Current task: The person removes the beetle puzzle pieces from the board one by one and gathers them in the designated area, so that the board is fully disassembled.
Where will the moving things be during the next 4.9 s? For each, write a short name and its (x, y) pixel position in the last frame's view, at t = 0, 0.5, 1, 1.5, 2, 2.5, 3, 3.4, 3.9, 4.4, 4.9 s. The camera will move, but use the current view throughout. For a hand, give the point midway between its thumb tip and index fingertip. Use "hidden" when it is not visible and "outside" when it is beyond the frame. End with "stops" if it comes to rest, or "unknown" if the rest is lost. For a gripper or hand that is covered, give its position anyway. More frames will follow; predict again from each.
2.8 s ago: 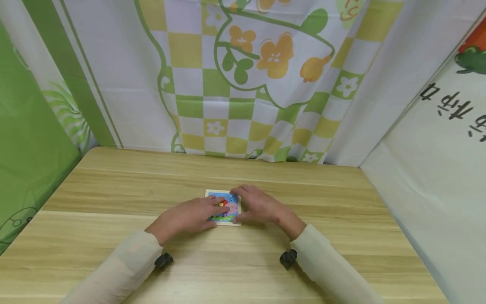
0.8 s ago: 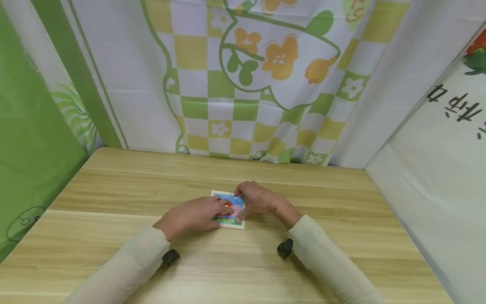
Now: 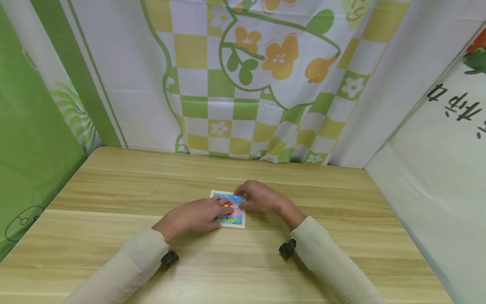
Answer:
blue corner puzzle piece: (238, 199) (239, 199) (238, 199) (241, 199) (254, 197) (283, 193) (300, 193) (312, 194) (323, 196) stops
right hand: (240, 199) (240, 200) (241, 194) (243, 192) (257, 190) (285, 186) (301, 186) (313, 187) (323, 189) stops

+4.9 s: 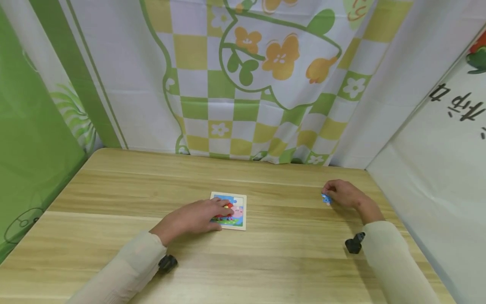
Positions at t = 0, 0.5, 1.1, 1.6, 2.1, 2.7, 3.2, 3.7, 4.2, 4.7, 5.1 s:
right hand: (326, 193) (321, 191) (293, 188) (263, 196) (246, 200) (242, 202) (240, 202) (241, 201) (239, 200) (238, 200) (235, 198)

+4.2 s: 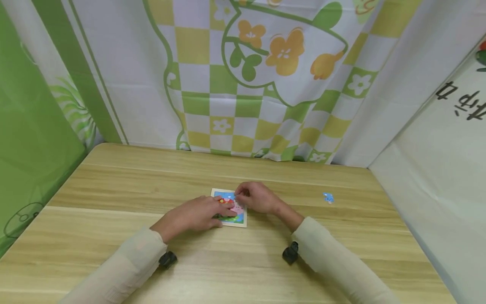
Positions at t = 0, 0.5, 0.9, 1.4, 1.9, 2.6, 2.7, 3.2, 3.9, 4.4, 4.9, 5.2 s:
blue puzzle piece with red edge: (229, 197) (229, 197) (228, 196) (228, 196) (229, 196) (236, 195) (238, 194) (253, 192) (277, 196) (294, 193) (302, 193) (304, 194)
right hand: (240, 197) (239, 197) (236, 195) (236, 192) (236, 192) (244, 190) (246, 190) (261, 188) (284, 190) (300, 186) (308, 187) (310, 189)

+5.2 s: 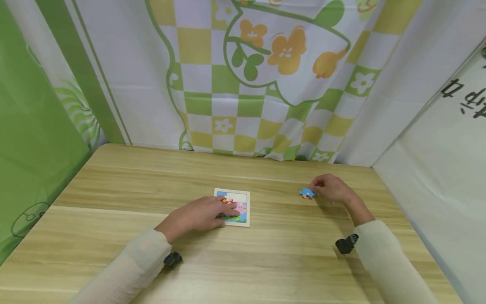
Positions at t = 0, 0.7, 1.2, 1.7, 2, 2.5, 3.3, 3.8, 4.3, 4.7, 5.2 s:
right hand: (313, 188) (314, 188) (313, 188) (304, 185) (289, 186) (261, 193) (237, 197) (234, 198) (232, 199) (232, 198) (231, 193)

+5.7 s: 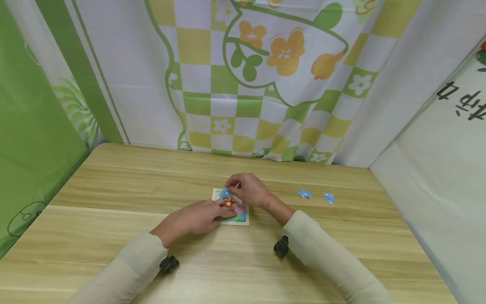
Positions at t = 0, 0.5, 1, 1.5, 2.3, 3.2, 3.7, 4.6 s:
blue puzzle piece with yellow tab: (225, 193) (234, 188) (253, 185) (271, 186) (276, 187) stops
right hand: (230, 189) (239, 182) (258, 180) (275, 179) (279, 182) (275, 179) (266, 184) (248, 203)

